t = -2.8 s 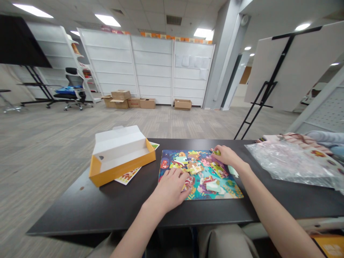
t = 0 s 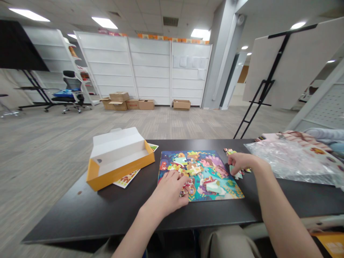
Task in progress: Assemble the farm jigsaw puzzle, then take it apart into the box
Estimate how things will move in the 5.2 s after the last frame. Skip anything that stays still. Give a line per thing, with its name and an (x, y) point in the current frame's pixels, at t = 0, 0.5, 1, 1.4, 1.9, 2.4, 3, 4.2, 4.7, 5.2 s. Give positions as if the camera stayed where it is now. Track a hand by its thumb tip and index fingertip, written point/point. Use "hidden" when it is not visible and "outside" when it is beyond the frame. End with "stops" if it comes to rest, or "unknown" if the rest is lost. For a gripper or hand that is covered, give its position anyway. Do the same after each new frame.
pale green corner puzzle piece: (236, 173) (222, 151) (213, 153) stops
red barn puzzle pieces: (189, 187) (189, 187) (189, 187) (189, 187) (185, 188) (164, 179) (142, 184) (131, 199) (123, 199) (124, 198)
left hand: (186, 193)/(190, 183) (186, 194)/(190, 182) (186, 193)/(190, 183) (187, 192)/(191, 182) (186, 193)/(187, 182) (165, 184)/(168, 173) (147, 188)/(148, 177) (133, 205)/(135, 191) (127, 204)/(127, 192) (145, 185)/(145, 176)
right hand: (235, 174)/(231, 166) (222, 148)/(225, 151) (214, 153)/(213, 151) stops

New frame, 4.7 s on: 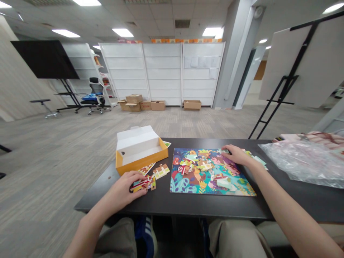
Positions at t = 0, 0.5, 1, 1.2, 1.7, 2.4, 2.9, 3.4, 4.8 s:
white fence puzzle piece: (161, 171) (162, 171) (173, 166) (206, 176) (229, 183) (243, 189) (244, 188) (242, 189) (231, 188)
white fence corner puzzle piece: hidden hidden hidden hidden hidden hidden (241, 167) (235, 180) (248, 190)
left hand: (146, 190)/(145, 180) (160, 176)/(160, 168) (172, 171)/(169, 164) (202, 182)/(200, 173) (227, 190)/(226, 180) (242, 197)/(238, 184) (244, 197)/(239, 183) (238, 197)/(235, 182) (227, 194)/(227, 187)
right hand: (222, 153)/(221, 151) (222, 153)/(221, 151) (222, 153)/(221, 151) (222, 153)/(221, 151) (222, 153)/(221, 150) (223, 156)/(227, 156) (240, 168)/(239, 163) (235, 185)/(236, 174) (247, 194)/(243, 186)

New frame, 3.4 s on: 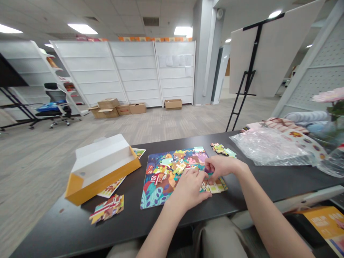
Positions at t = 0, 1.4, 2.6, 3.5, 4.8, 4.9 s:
white fence puzzle piece: (215, 186) (206, 189) stops
white fence corner puzzle piece: (210, 178) (221, 187) stops
yellow-green fence puzzle piece: hidden hidden hidden (176, 167) (176, 173) (181, 181)
left hand: (211, 196)/(208, 181) (202, 196)/(202, 187) (202, 196)/(203, 186) (204, 196)/(204, 186) (175, 179)/(176, 169) (179, 186)/(181, 175)
right hand: (210, 182)/(210, 171) (219, 190)/(215, 183) (218, 190)/(209, 189) (221, 180)/(219, 179) (223, 177)/(222, 177) (223, 178)/(221, 178)

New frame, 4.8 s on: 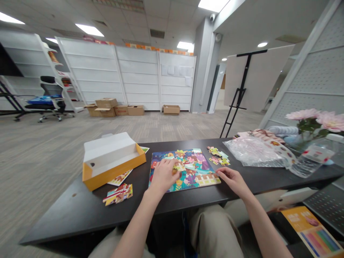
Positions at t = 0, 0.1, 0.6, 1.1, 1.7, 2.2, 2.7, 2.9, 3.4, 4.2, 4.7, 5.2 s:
yellow-green fence puzzle piece: (179, 167) (184, 173) (191, 182) (192, 182) stops
pale green puzzle piece with red roof: (190, 166) (190, 166) (190, 166) (190, 166) (190, 166) (190, 166) (188, 164) (189, 160) (179, 162) (160, 153) stops
left hand: (178, 172)/(179, 164) (182, 178)/(184, 168) (185, 189)/(188, 179) (191, 189)/(192, 182) (195, 187)/(198, 186) (200, 188)/(196, 184) (202, 189)/(194, 183) (185, 171)/(182, 173) (178, 165)/(180, 163) (159, 156)/(160, 153) (154, 157)/(158, 154) (154, 155)/(157, 154)
right hand: (218, 172)/(216, 174) (217, 173)/(216, 174) (213, 183)/(208, 178) (212, 183)/(207, 180) (212, 183)/(207, 180) (202, 164)/(203, 166) (192, 169)/(189, 162) (189, 164)/(189, 161) (181, 161)/(183, 162) (184, 147)/(186, 154) (186, 145)/(187, 152) (190, 147)/(191, 152)

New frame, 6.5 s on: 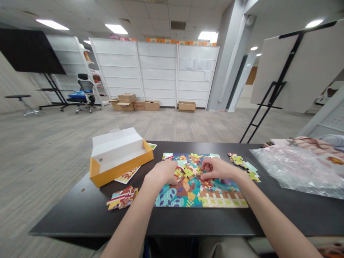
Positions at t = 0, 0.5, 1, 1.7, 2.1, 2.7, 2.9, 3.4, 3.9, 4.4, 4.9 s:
red barn window puzzle piece: (173, 178) (171, 175) (147, 169) (140, 180) (144, 178) (138, 180) stops
orange and red puzzle piece: (206, 168) (210, 170) (210, 168) (231, 154) (242, 163) hidden hidden hidden hidden (248, 170) (248, 170)
pink pig corner puzzle piece: hidden hidden hidden hidden hidden (209, 167) (208, 167) (208, 167) (202, 167) (193, 169) (180, 183)
left hand: (174, 183)/(176, 172) (167, 184)/(174, 168) (145, 177)/(150, 162) (135, 187)/(144, 173) (142, 185)/(147, 170) (174, 181)/(177, 173) (172, 184)/(174, 174) (170, 185)/(175, 171) (171, 179)/(174, 170) (187, 173)/(191, 170) (172, 193)/(178, 177)
right hand: (201, 178)/(205, 172) (209, 178)/(208, 171) (208, 177)/(208, 169) (229, 148)/(227, 150) (245, 161)/(241, 161) (211, 164)/(210, 164) (210, 170)/(209, 166) (209, 170)/(210, 164) (205, 166)/(206, 165) (196, 172)/(198, 177) (197, 170)/(198, 175)

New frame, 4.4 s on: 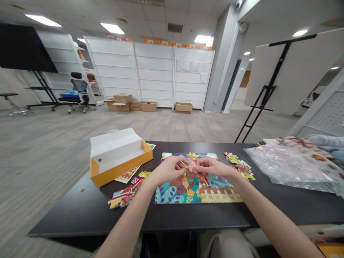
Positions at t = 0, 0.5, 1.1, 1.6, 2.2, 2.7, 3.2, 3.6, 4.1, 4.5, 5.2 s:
pink pig corner puzzle piece: (192, 167) (180, 181) (165, 195) (166, 193) (167, 194) (166, 196) (165, 196) (165, 196) (165, 195) (170, 193) (169, 195)
pink and green pig puzzle piece: hidden hidden hidden (235, 168) (230, 159) (178, 196) (179, 197) (179, 198) (174, 181) (177, 185) (180, 188)
left hand: (187, 171)/(190, 168) (172, 190)/(178, 175) (154, 202)/(163, 196) (155, 202)/(164, 197) (158, 203)/(164, 200) (160, 205)/(166, 196) (159, 203)/(166, 196) (158, 204)/(166, 196) (169, 189)/(169, 187) (174, 192)/(176, 178) (172, 204)/(174, 192)
right hand: (195, 170)/(197, 174) (196, 167)/(196, 173) (218, 145)/(217, 148) (230, 166)/(233, 164) (229, 165)/(229, 161) (177, 191)/(172, 190) (177, 191)/(171, 193) (175, 192)/(171, 190) (176, 184)/(180, 183) (176, 187)/(177, 182) (180, 193)/(179, 187)

